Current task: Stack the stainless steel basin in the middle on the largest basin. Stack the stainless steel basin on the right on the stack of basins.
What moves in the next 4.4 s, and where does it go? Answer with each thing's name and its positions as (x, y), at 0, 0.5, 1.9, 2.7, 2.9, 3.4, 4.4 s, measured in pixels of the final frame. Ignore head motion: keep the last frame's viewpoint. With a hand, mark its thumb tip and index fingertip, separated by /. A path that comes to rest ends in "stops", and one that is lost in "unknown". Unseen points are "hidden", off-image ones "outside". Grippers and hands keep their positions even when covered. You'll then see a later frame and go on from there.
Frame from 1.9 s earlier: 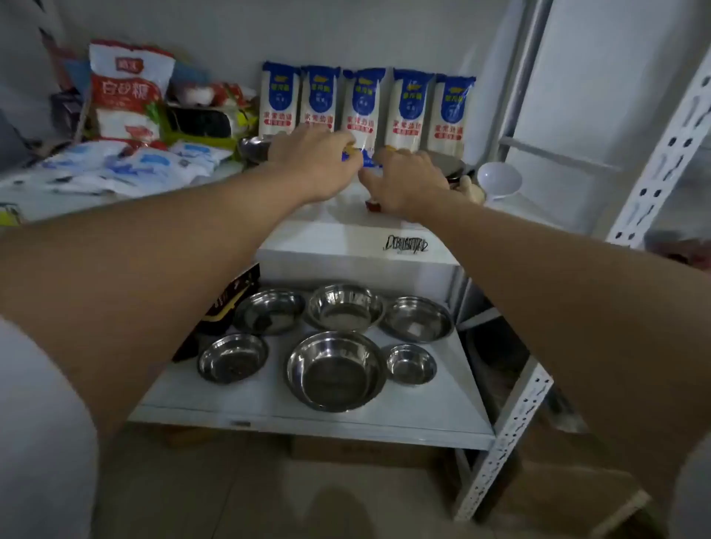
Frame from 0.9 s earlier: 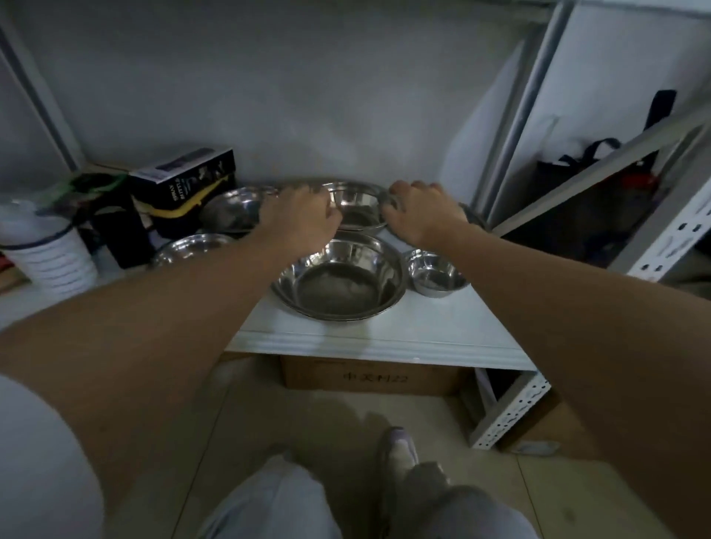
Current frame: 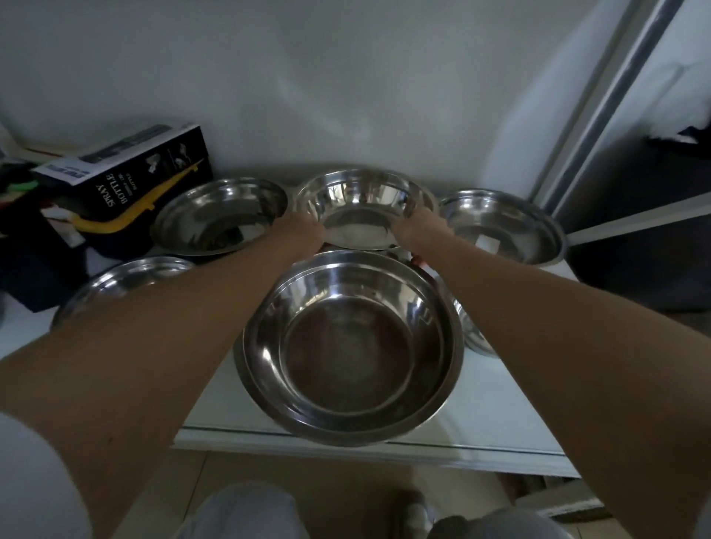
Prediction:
large stainless steel basin: (362, 209) (364, 210) (349, 333) (350, 348) stops
shallow stainless steel basin: (220, 217) (220, 217) (220, 217) (227, 217) (282, 202) (342, 209) (341, 230)
steel basin with white label: (500, 229) (500, 229) (500, 229) (500, 229) (501, 226) (496, 215) (345, 165)
left hand: (315, 224)/(309, 234) (320, 223)/(310, 221) (266, 297)/(245, 306) (273, 230)/(276, 223) (312, 212)/(318, 203) (385, 243)/(377, 245) (286, 194)/(278, 186)
right hand: (393, 224)/(406, 221) (412, 213)/(419, 218) (439, 280)/(443, 282) (452, 241)/(456, 230) (451, 240)/(456, 232) (466, 236)/(458, 216) (400, 170)/(424, 145)

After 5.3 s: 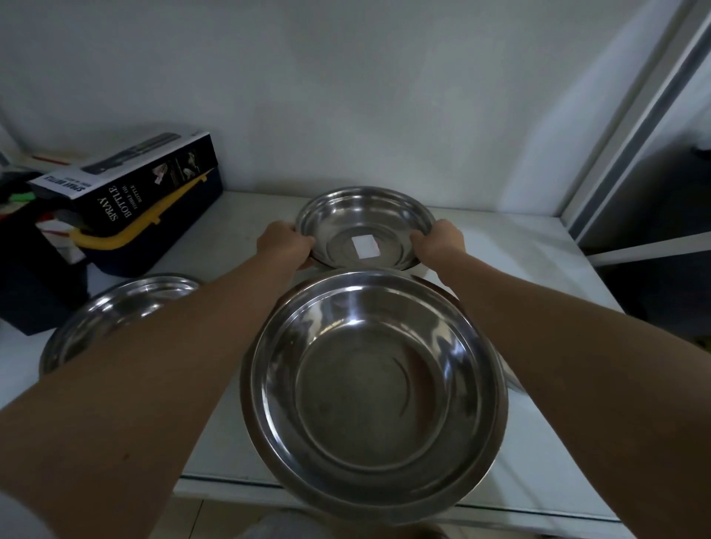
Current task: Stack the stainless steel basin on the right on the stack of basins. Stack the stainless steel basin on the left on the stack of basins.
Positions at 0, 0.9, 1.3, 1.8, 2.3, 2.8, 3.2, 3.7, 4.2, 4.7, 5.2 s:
steel basin with white label: (364, 230) (383, 189) (389, 323) (371, 374) (356, 360) stops
steel basin with red sticker: (117, 317) (117, 317) (117, 317) (117, 317) (117, 317) (149, 350) (143, 334) (149, 301) (352, 281) (374, 367) (379, 375)
left hand: (314, 239)/(306, 237) (289, 198)/(291, 178) (272, 339)/(282, 320) (272, 390)/(266, 367) (243, 332)/(236, 297) (67, 343)/(72, 335) (71, 333)/(76, 327) (51, 277)/(74, 272) (256, 244)/(272, 233) (299, 323)/(306, 308) (362, 300)/(366, 290)
right hand: (418, 236)/(425, 236) (488, 186)/(486, 180) (481, 303)/(497, 299) (474, 369)/(468, 354) (379, 321)/(385, 306) (175, 314)/(196, 305) (188, 302)/(203, 294) (214, 269)/(225, 265) (427, 252)/(429, 246) (441, 331)/(437, 319) (488, 322)/(476, 304)

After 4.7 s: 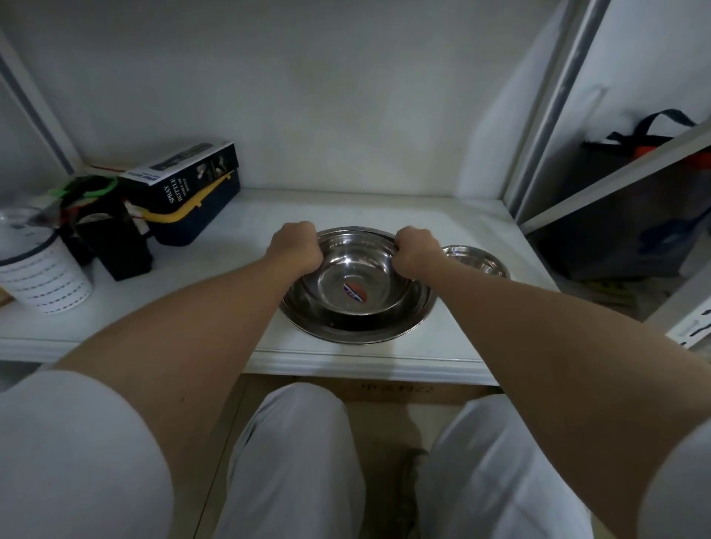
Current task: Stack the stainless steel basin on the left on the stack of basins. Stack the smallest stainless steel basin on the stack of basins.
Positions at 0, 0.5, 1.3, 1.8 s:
smallest stainless steel basin: (475, 266) (475, 266) (469, 250) (369, 238)
left hand: (307, 254)/(311, 249) (347, 240)/(350, 237) (440, 223)/(446, 229) (333, 210)/(340, 204)
right hand: (397, 255)/(396, 251) (427, 249)/(423, 242) (505, 243)/(497, 240) (404, 226)/(397, 221)

